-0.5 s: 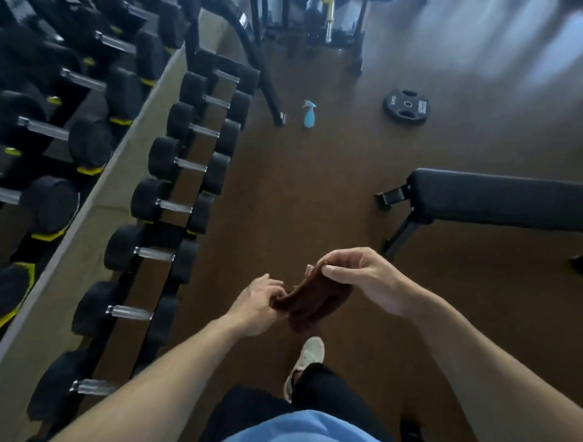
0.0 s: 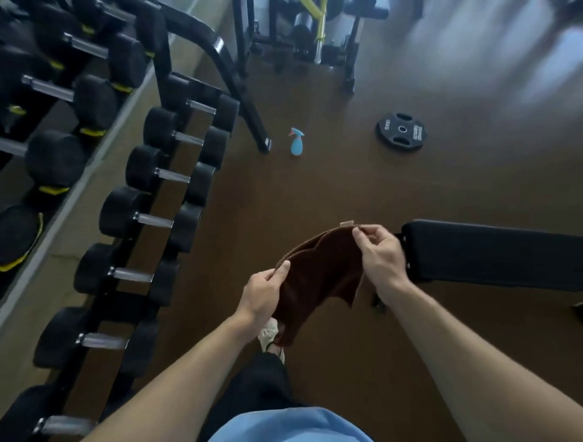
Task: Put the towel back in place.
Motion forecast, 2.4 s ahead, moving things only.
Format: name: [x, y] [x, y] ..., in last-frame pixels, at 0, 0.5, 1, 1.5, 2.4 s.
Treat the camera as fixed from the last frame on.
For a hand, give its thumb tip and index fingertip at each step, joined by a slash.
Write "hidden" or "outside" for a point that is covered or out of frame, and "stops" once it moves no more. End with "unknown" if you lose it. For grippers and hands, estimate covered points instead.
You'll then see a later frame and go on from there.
brown towel: [319, 272] [320, 147] [338, 77] [319, 43] [302, 119]
left hand: [287, 261]/[292, 285] [314, 136]/[321, 141] [327, 84]/[337, 84] [319, 55]/[323, 48] [300, 130]/[298, 132]
right hand: [355, 227]/[352, 232] [327, 145]/[325, 142] [343, 79]/[346, 73] [321, 29]/[321, 37] [308, 111]/[306, 109]

